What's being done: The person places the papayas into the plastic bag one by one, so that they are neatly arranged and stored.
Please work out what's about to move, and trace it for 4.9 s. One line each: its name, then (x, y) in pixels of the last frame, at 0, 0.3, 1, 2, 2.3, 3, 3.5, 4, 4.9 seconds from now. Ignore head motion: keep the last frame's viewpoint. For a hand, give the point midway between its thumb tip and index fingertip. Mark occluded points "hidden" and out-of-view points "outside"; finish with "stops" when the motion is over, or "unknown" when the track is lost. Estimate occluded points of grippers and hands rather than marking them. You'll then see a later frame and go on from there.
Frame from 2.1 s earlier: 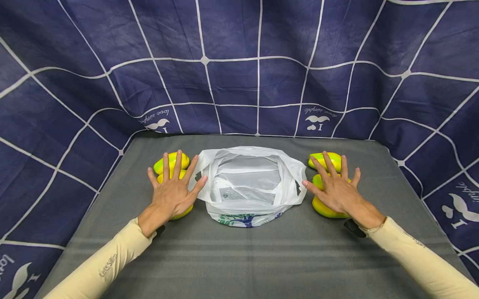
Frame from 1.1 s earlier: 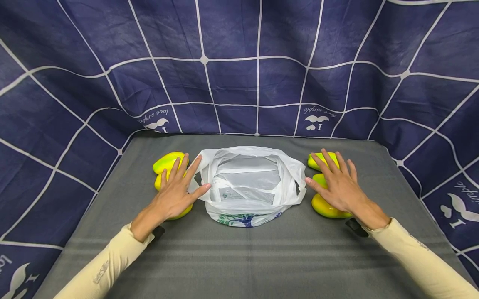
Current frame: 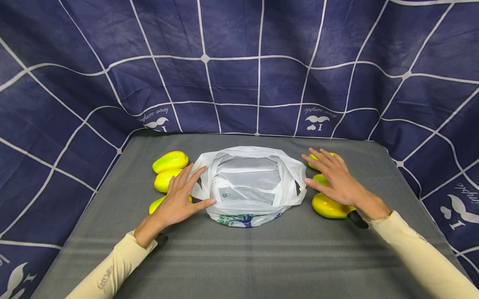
yellow-green papaya: (325, 162) (325, 162) (325, 162) (325, 163) (325, 163) (328, 159) (328, 156) (324, 154) (298, 152)
right hand: (304, 169) (310, 164) (323, 159) (322, 162) (322, 162) (324, 156) (325, 153) (321, 151) (297, 150)

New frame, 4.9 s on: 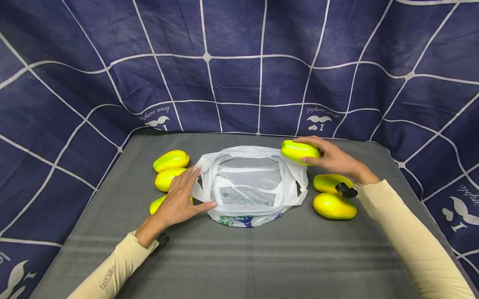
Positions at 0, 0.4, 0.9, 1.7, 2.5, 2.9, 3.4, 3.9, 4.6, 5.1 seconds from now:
yellow-green papaya: (300, 152) (286, 153) (266, 160) (246, 172) (236, 166) stops
right hand: (298, 151) (282, 153) (261, 161) (239, 173) (229, 166) (227, 164) (226, 164) (227, 161) (227, 162) (231, 163)

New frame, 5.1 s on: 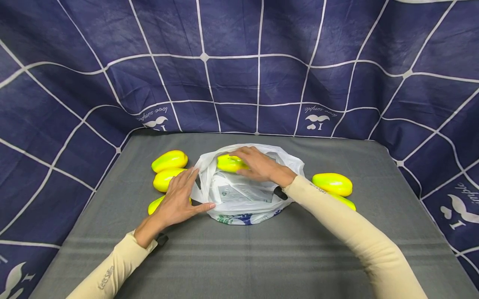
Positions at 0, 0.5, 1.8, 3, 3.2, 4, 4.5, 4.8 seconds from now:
right hand: (229, 163) (239, 163) (293, 161) (328, 181) (328, 184) (327, 184) (327, 183) (329, 179)

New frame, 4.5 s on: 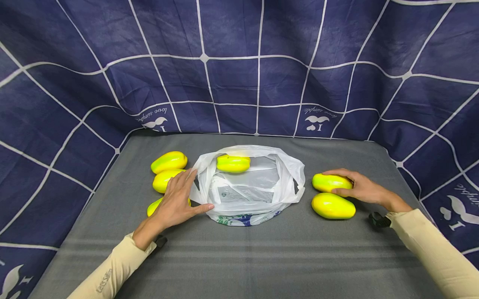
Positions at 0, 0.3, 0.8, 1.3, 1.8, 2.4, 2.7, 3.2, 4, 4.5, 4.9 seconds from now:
yellow-green papaya: (332, 184) (333, 181) (331, 174) (326, 166) (312, 161) (292, 162) (283, 165) (269, 170) (266, 168) stops
right hand: (327, 184) (329, 180) (327, 173) (323, 166) (308, 161) (287, 163) (276, 166) (262, 172) (260, 168) stops

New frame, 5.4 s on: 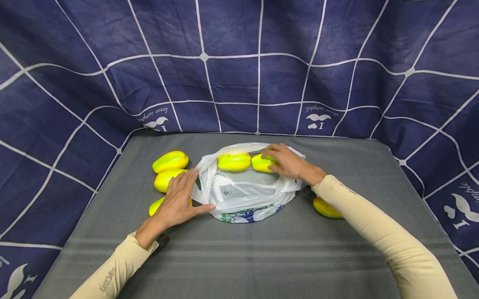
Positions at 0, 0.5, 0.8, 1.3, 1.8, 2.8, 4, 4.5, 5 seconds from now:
right hand: (263, 163) (264, 161) (265, 160) (266, 158) (272, 157) (308, 178) (327, 205) stops

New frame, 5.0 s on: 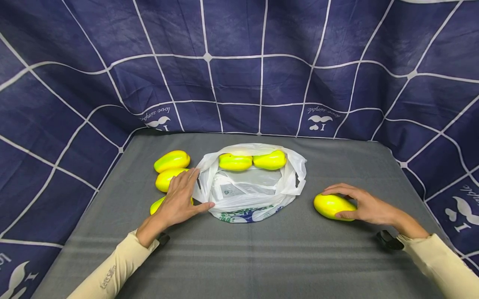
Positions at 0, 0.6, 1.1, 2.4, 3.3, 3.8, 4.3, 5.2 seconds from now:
yellow-green papaya: (335, 207) (335, 207) (333, 202) (295, 166) (271, 173) (273, 174) stops
right hand: (329, 207) (328, 207) (327, 202) (292, 165) (264, 174) (267, 175) stops

